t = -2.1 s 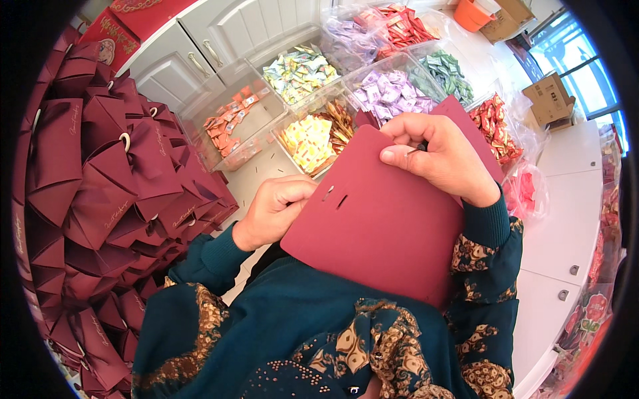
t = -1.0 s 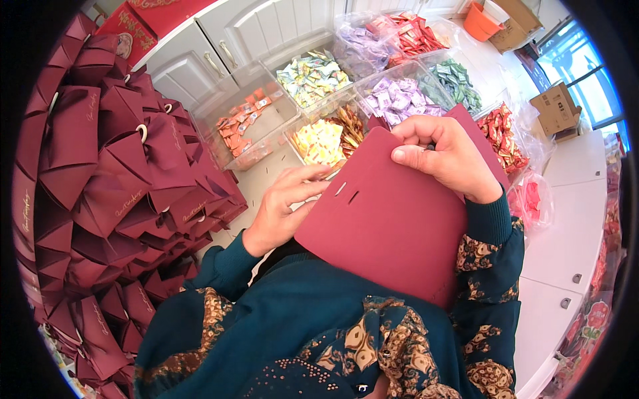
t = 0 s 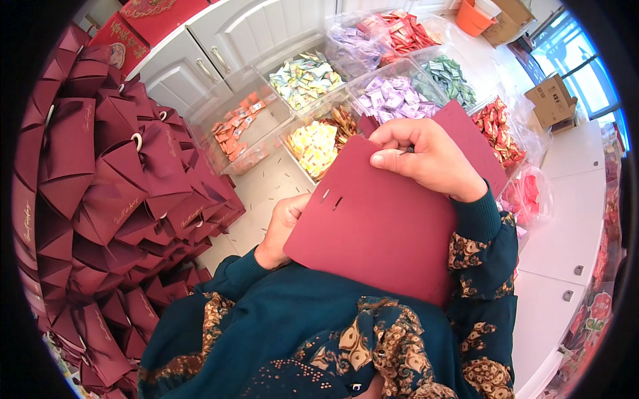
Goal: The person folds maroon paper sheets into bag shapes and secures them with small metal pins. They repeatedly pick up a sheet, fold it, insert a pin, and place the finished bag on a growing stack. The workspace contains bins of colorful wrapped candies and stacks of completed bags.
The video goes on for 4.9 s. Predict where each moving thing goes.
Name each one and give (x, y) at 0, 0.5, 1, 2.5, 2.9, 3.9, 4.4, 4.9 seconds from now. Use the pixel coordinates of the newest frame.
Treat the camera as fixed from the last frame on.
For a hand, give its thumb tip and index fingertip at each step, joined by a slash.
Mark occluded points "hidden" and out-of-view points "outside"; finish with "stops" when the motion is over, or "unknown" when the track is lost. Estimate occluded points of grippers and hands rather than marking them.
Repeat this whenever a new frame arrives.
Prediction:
stack of maroon paper sheets: (379, 224) (382, 230) (397, 232) (494, 132) (460, 195) (422, 223) (406, 214) (408, 204)
small metal pin tool: hidden hidden hidden hidden (539, 292) (453, 220) (375, 170) (375, 166)
left hand: (330, 220)/(337, 202) (317, 228)/(325, 214) (321, 204)/(328, 191) (390, 141)/(385, 104) (371, 154)/(385, 123) (361, 169)/(372, 159) (362, 168)/(372, 163) (357, 194)/(372, 168)
right hand: (375, 159)/(371, 154) (366, 165)/(363, 159) (366, 151)/(362, 147) (571, 205)/(568, 198) (532, 266)/(538, 256) (518, 285)/(523, 266) (387, 165)/(391, 161) (388, 161)/(388, 154)

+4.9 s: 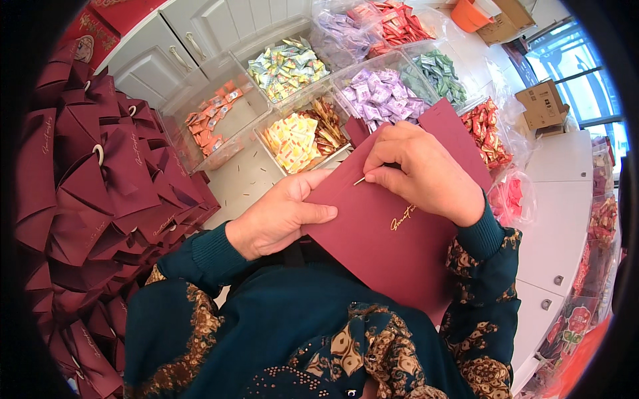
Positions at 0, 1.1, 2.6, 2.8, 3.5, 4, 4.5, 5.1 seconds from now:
stack of maroon paper sheets: (394, 224) hidden (392, 232) (391, 234) (382, 248) (387, 227) (376, 227) (379, 226)
small metal pin tool: (360, 181) (359, 176) (357, 169) (349, 173) (365, 154) (377, 139) (386, 150) hidden
right hand: (375, 176)/(376, 169) (374, 173)/(373, 167) (373, 164)/(370, 161) (367, 166)/(363, 163) (352, 180)/(352, 175) (388, 148)/(391, 129) (375, 163)/(385, 162) (382, 161)/(390, 161)

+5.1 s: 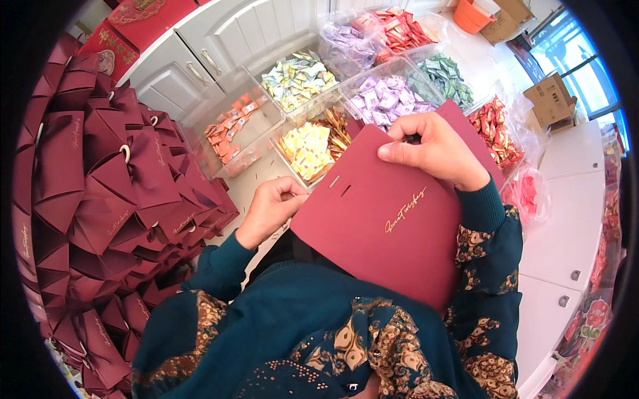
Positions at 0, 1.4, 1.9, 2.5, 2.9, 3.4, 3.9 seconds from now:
stack of maroon paper sheets: (387, 221) (388, 228) (423, 244) (494, 94) (464, 152) stops
stack of maroon paper sheets: hidden hidden (427, 234) (427, 234) (427, 234) (427, 231) (411, 233)
small metal pin tool: hidden hidden hidden (512, 145) (461, 169) (479, 219) (463, 240)
left hand: (302, 193)/(302, 193) (270, 161)/(272, 151) (328, 178)/(324, 167) (451, 53)/(446, 46) (374, 65)/(377, 66) (349, 201)/(353, 185) (341, 231)/(345, 208)
right hand: (382, 154)/(390, 154) (369, 161)/(379, 156) (468, 250)/(469, 229) (519, 135)/(523, 133) (467, 167)/(467, 164) (476, 220)/(477, 202) (457, 235)/(469, 214)

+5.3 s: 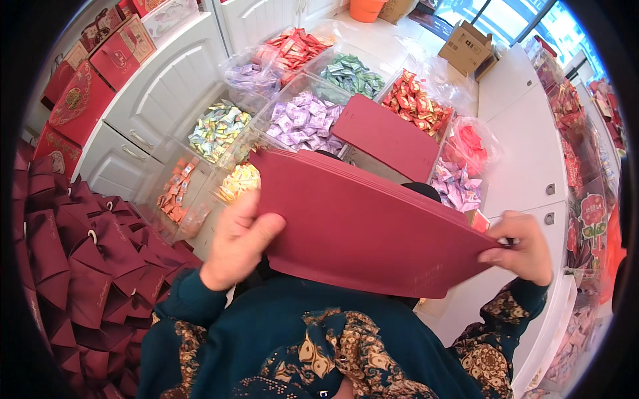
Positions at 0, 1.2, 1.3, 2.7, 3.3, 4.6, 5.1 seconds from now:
stack of maroon paper sheets: (369, 227) (342, 217) (344, 217) (327, 237) (327, 232) (320, 244) (320, 225)
small metal pin tool: hidden hidden hidden hidden (260, 194) hidden (290, 161)
left hand: (281, 216)/(290, 194) (264, 222)/(266, 207) (265, 220)/(266, 206) (265, 224)/(274, 198) (264, 226)/(279, 205) (262, 221)/(265, 192) (257, 226)/(263, 216)
right hand: (479, 265)/(484, 243) (480, 218)/(478, 212) (483, 212)/(481, 206) (281, 195)/(278, 194) (269, 186)/(268, 187) (265, 206)/(263, 202) (283, 172)/(287, 156)

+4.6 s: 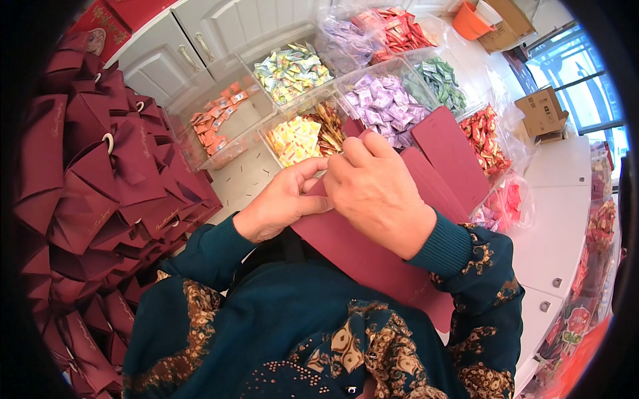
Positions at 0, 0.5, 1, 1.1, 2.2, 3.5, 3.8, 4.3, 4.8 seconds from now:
stack of maroon paper sheets: (374, 244) (383, 227) (376, 224) (376, 224) (395, 221) (410, 243) (397, 237) stops
small metal pin tool: hidden (391, 153) hidden hidden hidden (524, 294) (417, 222) (361, 193) (363, 194)
left hand: (334, 203)/(346, 170) (325, 204)/(332, 194) (318, 196)/(329, 195) (317, 196)/(325, 196) (308, 183)/(312, 177) (357, 204)/(366, 180) (355, 206)/(365, 186) (355, 219)/(367, 186) (354, 221)/(368, 190)
right hand: (345, 189)/(345, 183) (381, 162)/(387, 145) (381, 167)/(386, 156) (381, 168)/(387, 156) (424, 159)/(429, 150) (540, 306)/(526, 289) (433, 225)/(432, 226) (375, 189)/(378, 185) (374, 188)/(376, 185)

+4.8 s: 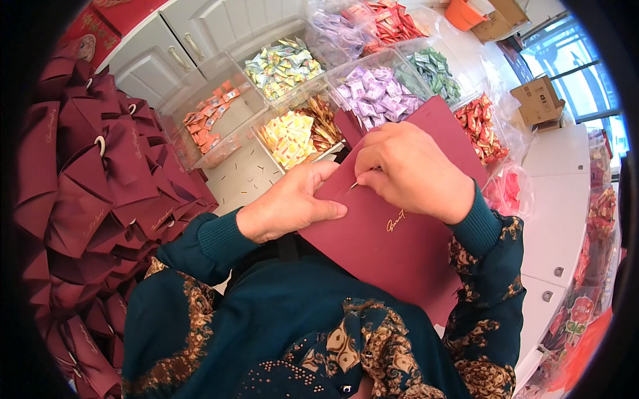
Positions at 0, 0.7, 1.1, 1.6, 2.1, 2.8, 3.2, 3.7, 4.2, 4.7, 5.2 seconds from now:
stack of maroon paper sheets: (389, 231) (390, 233) (386, 236) (380, 230) (376, 229) (376, 223) (369, 217) (366, 221) (364, 222) (359, 223) (373, 224)
small metal pin tool: (355, 185) (355, 187) (349, 182) (342, 176) (337, 173) (365, 157) hidden hidden hidden hidden hidden
left hand: (346, 212)/(361, 181) (344, 215)/(359, 186) (348, 208)/(360, 179) (340, 209)/(351, 187) (338, 208)/(346, 177) (334, 203)/(341, 180) (311, 199)/(327, 189) (310, 196)/(318, 196) (316, 208)/(330, 199) (313, 203)/(324, 200) (264, 173)/(259, 167)
right hand: (366, 179)/(368, 175) (367, 181)/(369, 180) (365, 187)/(368, 183) (358, 169)/(359, 167) (351, 170)/(352, 165) (365, 161)/(367, 150) (362, 160)/(360, 149) (361, 160)/(360, 149) (356, 165)/(357, 153) (352, 169)/(352, 154) (375, 178)/(378, 158)

